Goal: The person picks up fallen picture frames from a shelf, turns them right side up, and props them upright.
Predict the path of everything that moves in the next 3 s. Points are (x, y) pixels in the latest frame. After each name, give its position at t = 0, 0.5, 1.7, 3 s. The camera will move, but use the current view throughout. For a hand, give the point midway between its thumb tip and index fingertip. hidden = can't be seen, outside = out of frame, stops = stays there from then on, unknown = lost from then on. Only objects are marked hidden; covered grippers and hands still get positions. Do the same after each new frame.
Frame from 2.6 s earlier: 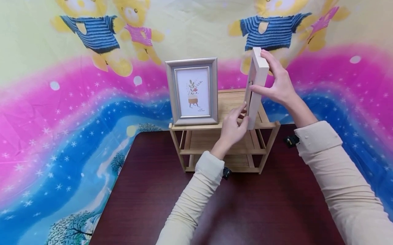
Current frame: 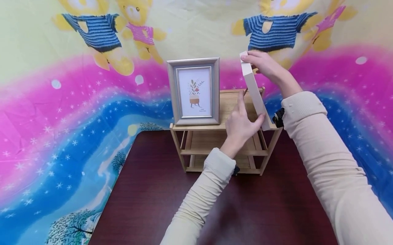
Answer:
left hand: (255, 100) (251, 99) (241, 97) (230, 94)
right hand: (244, 55) (251, 53) (265, 57) (279, 71)

